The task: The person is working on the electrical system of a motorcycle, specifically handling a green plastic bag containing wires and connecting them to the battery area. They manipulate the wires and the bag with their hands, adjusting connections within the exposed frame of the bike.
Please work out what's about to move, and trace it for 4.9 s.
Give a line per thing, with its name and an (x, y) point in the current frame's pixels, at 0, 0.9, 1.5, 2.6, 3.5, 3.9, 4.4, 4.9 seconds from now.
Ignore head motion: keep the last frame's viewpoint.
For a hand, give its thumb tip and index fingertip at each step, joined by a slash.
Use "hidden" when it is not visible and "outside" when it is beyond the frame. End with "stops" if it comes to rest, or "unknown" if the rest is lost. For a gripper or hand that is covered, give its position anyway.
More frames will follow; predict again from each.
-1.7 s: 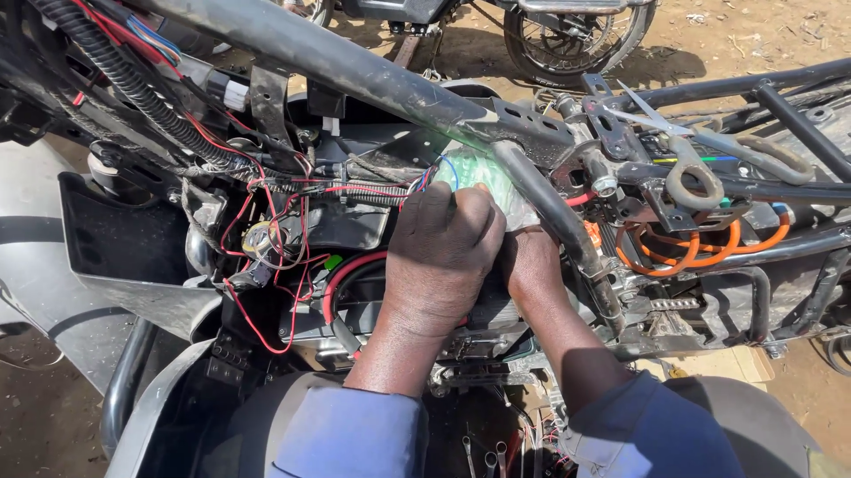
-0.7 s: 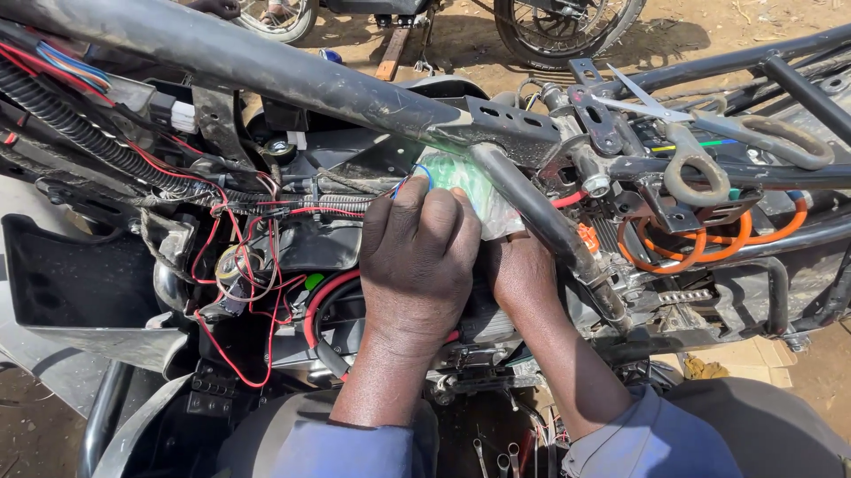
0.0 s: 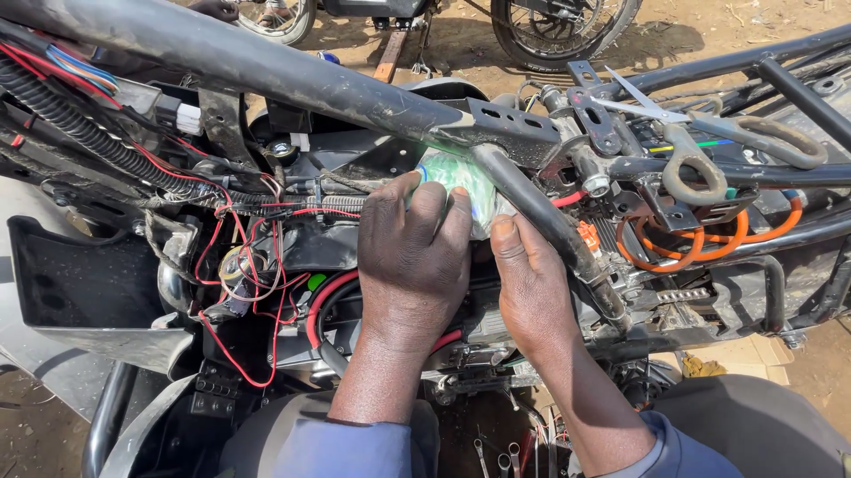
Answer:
green plastic bag wrapped around wiring: (460, 182) (451, 189) (446, 192) (445, 193) (445, 193) (449, 186) (456, 185) (459, 185)
left hand: (453, 209)/(459, 191) (421, 219)/(432, 182) (398, 210)/(404, 195) (407, 213)/(408, 178) (406, 206)/(415, 175) (419, 189)/(416, 172) (423, 192)/(419, 173) (426, 187)/(420, 178)
right hand: (503, 220)/(492, 253) (488, 210)/(478, 256) (490, 207)/(485, 252) (477, 216)/(469, 234) (480, 209)/(475, 228) (497, 187)/(482, 254) (503, 207)/(490, 226) (504, 200)/(488, 219)

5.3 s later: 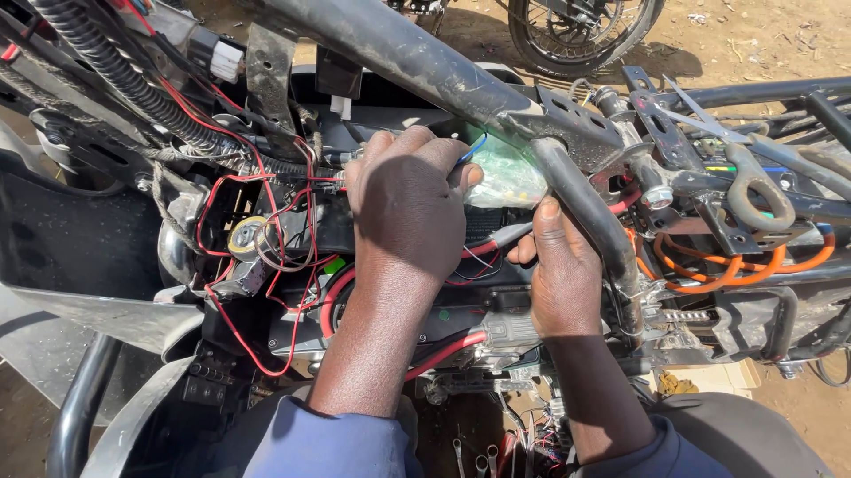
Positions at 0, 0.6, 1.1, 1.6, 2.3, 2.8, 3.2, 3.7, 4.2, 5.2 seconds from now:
green plastic bag wrapped around wiring: (505, 175) (505, 173) (502, 173) (473, 190) (473, 190) (473, 190) (473, 190) (473, 190) (489, 191) (498, 187)
left hand: (479, 173)/(465, 167) (477, 166)/(461, 157) (463, 154)/(462, 154) (393, 201)/(404, 199) (189, 145)/(188, 110) (10, 157)/outside (202, 187)/(198, 192) (463, 252)/(469, 232) (509, 272)/(508, 229) (514, 260)/(521, 222)
right hand: (551, 204)/(525, 213) (537, 204)/(520, 231) (524, 206)/(539, 175) (580, 46)/(549, 44) (469, 51)/(489, 112) (510, 223)/(490, 215) (536, 48)/(561, 110) (458, 120)/(483, 151) (463, 119)/(482, 146) (458, 108)/(475, 133)

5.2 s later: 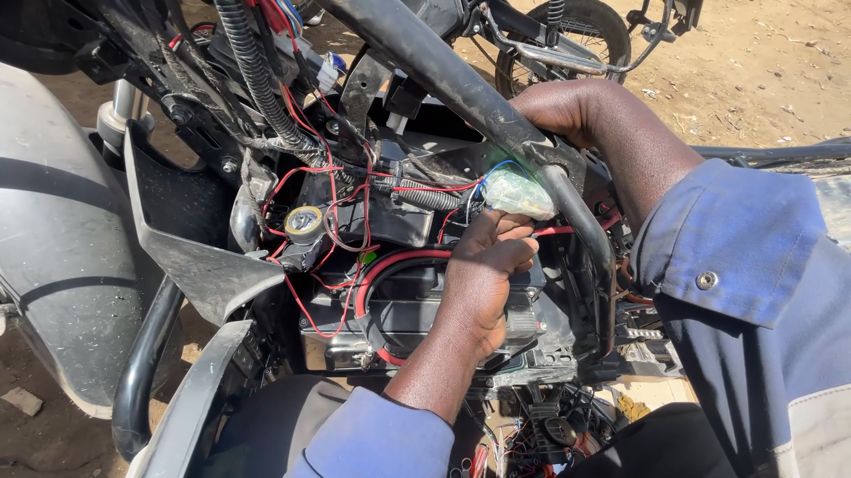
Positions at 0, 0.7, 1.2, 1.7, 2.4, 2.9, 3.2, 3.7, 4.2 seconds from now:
left hand: (530, 247)/(533, 221) (539, 242)/(537, 214) (493, 205)/(514, 208) (496, 191)/(507, 213) (499, 185)/(514, 198) (504, 183)/(520, 218) (505, 184)/(515, 219) (502, 181)/(523, 213) (503, 179)/(516, 221)
right hand: (485, 130)/(493, 152) (482, 136)/(496, 156) (471, 137)/(490, 150) (469, 138)/(496, 158) (467, 138)/(489, 156) (470, 136)/(489, 146) (470, 133)/(486, 156) (497, 135)/(487, 138) (470, 134)/(485, 157)

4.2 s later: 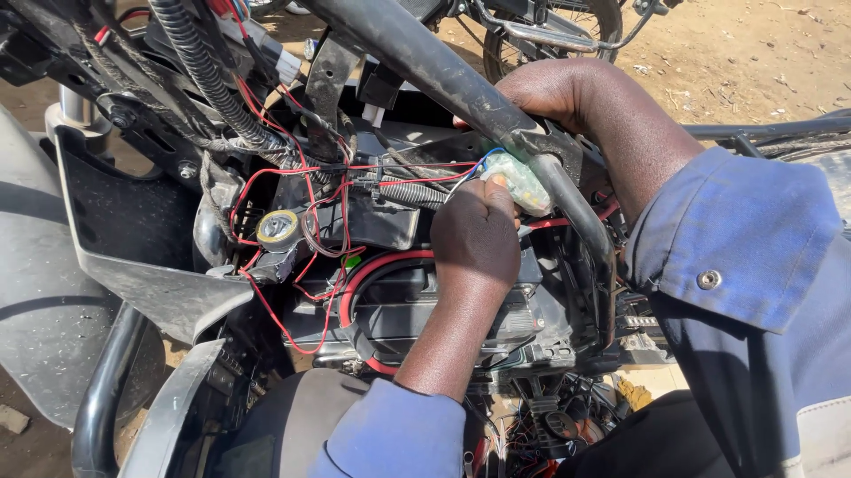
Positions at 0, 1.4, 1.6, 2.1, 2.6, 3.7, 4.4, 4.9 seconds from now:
green plastic bag wrapped around wiring: (519, 183) (504, 200) stops
bunch of thin red and black wires: (314, 228) (314, 228) (314, 228) (358, 206) (372, 230) (401, 201) (399, 173) (371, 117)
left hand: (495, 174)/(512, 219) (2, 133)/(14, 80) outside (3, 112)/outside (270, 220)/(290, 223) (317, 223)/(356, 172) (312, 199)/(322, 120) (327, 155)/(303, 133)
right hand: (458, 125)/(476, 149) (579, 40)/(566, 25) (381, 276)/(388, 254) (418, 207)/(402, 211) (443, 239)/(433, 235) (425, 216)/(417, 211) (413, 205)/(436, 182) (404, 112)/(381, 85)

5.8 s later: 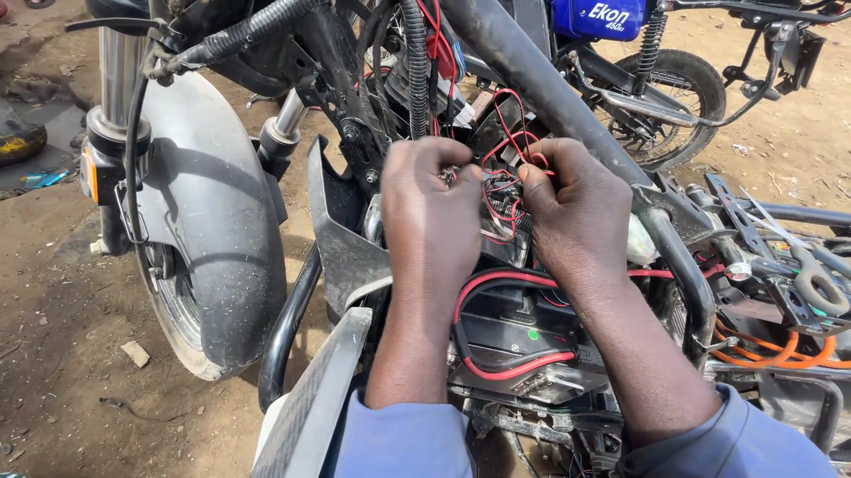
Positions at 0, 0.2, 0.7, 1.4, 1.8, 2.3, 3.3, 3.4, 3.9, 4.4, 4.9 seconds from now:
bunch of thin red and black wires: (508, 173) (508, 180) (520, 190) (488, 201) (483, 183) (531, 205) (527, 209) (528, 204) (528, 202) (531, 213) (522, 216)
left hand: (473, 177)/(466, 161) (449, 182)/(455, 170) (538, 273)/(511, 276) (540, 255)/(528, 204) (500, 182)/(520, 165) (502, 178)/(524, 182) (510, 183)/(523, 181) (510, 184)/(511, 190) stops
right hand: (525, 168)/(526, 152) (530, 172)/(534, 160) (545, 151)/(548, 161) (527, 207)/(487, 162) (518, 198)/(496, 153) (574, 200)/(568, 197) (562, 218)/(541, 209) (546, 210)/(537, 198) (542, 214)/(536, 210) (545, 234)/(541, 223) (531, 216)/(527, 214)

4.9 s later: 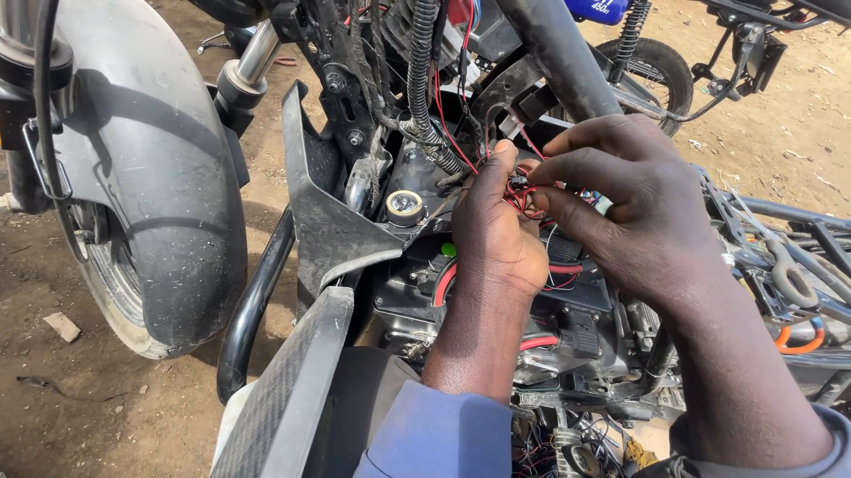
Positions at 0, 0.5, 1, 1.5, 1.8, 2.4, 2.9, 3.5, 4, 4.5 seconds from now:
bunch of thin red and black wires: (523, 189) (521, 179) (538, 187) (537, 179) (542, 193) (525, 178) (524, 183) (505, 170) (506, 169) (498, 167)
left hand: (507, 147)/(510, 155) (503, 138)/(518, 135) (511, 151)/(516, 152) (525, 155)/(526, 149) (524, 157)/(529, 151) (503, 150)/(511, 144) (512, 147)/(509, 135) (516, 161)/(524, 159) (513, 157)/(527, 147) (489, 158)/(510, 154)
right hand: (540, 188)/(535, 184) (531, 147)/(522, 135) (586, 175)/(571, 155) (548, 170)/(544, 142) (566, 203)/(567, 202) (532, 160)/(519, 157) (549, 186)/(518, 170) (517, 179)/(506, 179) (523, 197)/(506, 175) (508, 172)/(505, 164)

